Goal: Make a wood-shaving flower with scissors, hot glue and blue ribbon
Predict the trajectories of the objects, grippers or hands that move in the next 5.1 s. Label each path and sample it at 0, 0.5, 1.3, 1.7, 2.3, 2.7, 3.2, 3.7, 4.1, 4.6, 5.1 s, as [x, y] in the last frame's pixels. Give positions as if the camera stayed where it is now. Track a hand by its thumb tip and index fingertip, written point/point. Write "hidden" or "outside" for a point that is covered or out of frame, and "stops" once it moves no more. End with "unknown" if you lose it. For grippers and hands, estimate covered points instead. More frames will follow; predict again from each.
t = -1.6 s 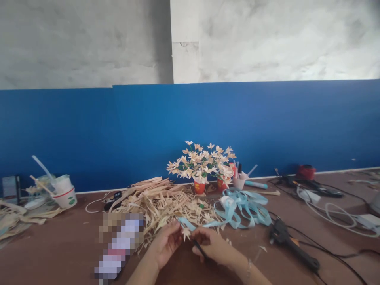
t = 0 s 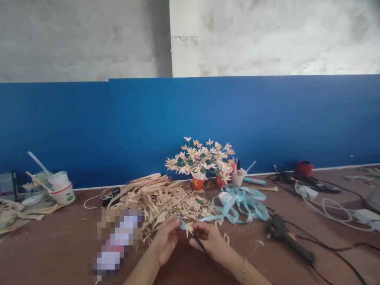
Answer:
black scissors: [199, 242] [199, 242] [197, 243] [198, 243] [196, 241] [196, 239] [200, 237] [202, 235] [196, 248] [198, 258] [198, 258]
wood-shaving flower: [189, 230] [190, 230] [188, 232] [188, 232] [189, 235] [189, 235] [189, 237] [180, 223] [183, 228] [186, 236] [189, 244]
left hand: [181, 220]/[179, 222] [181, 221]/[179, 224] [181, 223]/[179, 224] [182, 223]/[179, 225] [184, 225]/[182, 226] [184, 225]/[182, 225] [184, 227]/[183, 226] [172, 215]/[172, 216] [177, 217]/[178, 214] [183, 219]/[184, 225] [186, 224]/[189, 232]
right hand: [188, 247]/[192, 238] [189, 247]/[191, 238] [188, 247]/[189, 238] [189, 247]/[189, 237] [189, 245]/[190, 235] [189, 242]/[189, 232] [191, 236]/[193, 231] [206, 242]/[202, 231] [200, 263]/[197, 242] [196, 233]/[189, 226] [194, 238]/[188, 239]

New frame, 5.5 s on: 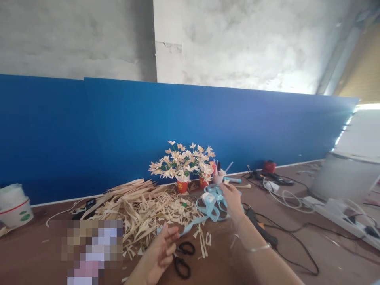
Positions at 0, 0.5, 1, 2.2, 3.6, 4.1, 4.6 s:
wood-shaving flower: [218, 180] [208, 182] [209, 181] hidden hidden hidden hidden
wood-shaving flower: hidden hidden hidden hidden [142, 215] [150, 214] [143, 210]
long light blue ribbon: [213, 203] [213, 203] [213, 203] [218, 205] [222, 203] stops
left hand: [167, 222]/[177, 231] [167, 222]/[176, 230] [173, 230]/[173, 228] [175, 237]/[175, 235] [145, 213]/[143, 212] [153, 214]/[153, 213] [144, 213]/[144, 210]
right hand: [220, 184]/[219, 186] [209, 186]/[208, 189] [210, 188]/[210, 187] [184, 226]/[182, 229] [196, 214]/[192, 215] [187, 219]/[177, 210] [188, 208]/[184, 215]

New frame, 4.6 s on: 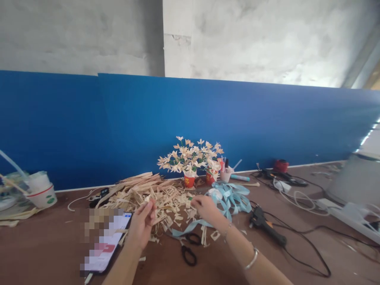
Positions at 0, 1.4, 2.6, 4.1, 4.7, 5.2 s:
wood-shaving flower: [153, 201] [159, 208] [171, 211] stops
thin flower stem: hidden hidden [176, 210] [175, 214] stops
left hand: [154, 203]/[154, 201] [167, 209]/[165, 210] [174, 216]/[172, 218] [167, 211]/[166, 211] stops

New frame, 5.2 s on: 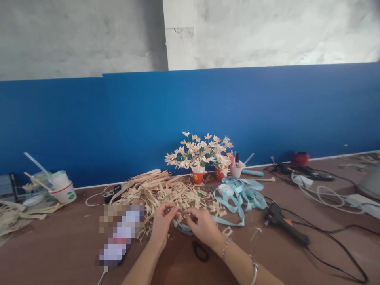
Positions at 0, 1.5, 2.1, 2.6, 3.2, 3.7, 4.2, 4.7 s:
left hand: [177, 207]/[176, 208] [179, 209]/[177, 212] [179, 208]/[175, 207] [181, 209]/[183, 208] [182, 209]/[181, 216] [178, 207]/[178, 209] stops

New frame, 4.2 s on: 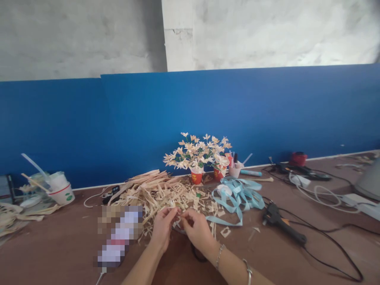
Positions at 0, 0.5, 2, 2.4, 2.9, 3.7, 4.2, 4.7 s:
wood-shaving flower: [173, 204] [173, 205] [181, 211] [178, 213] [176, 209] [174, 207] [174, 204] [184, 207]
left hand: [178, 208]/[178, 211] [178, 209]/[179, 211] [182, 215]/[183, 213] [183, 215]/[183, 210] [183, 214]/[183, 209] [180, 211]/[181, 207] [180, 210]/[181, 211] [187, 216]/[188, 218]
right hand: [183, 218]/[181, 223] [181, 215]/[180, 223] [182, 215]/[177, 215] [183, 215]/[179, 216] [184, 215]/[181, 217] [184, 218]/[179, 219] [184, 214]/[182, 215] [183, 210]/[186, 212]

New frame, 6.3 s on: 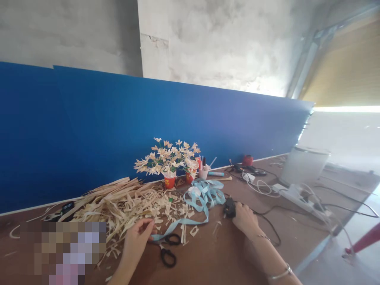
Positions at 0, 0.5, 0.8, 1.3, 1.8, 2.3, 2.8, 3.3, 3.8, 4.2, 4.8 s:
black hot glue gun: [231, 209] [217, 202] [170, 222] [170, 223] [170, 224] [170, 224] [172, 224] [174, 215] [182, 210] [231, 209] [236, 218]
right hand: [240, 217]/[237, 209] [211, 203]/[213, 202] [176, 227]/[174, 225] [177, 228]/[175, 226] [177, 229]/[175, 226] [176, 229]/[175, 226] [175, 228]/[174, 226] [166, 221]/[169, 217] [178, 214]/[180, 212] [231, 218]/[233, 212] [208, 214]/[204, 213]

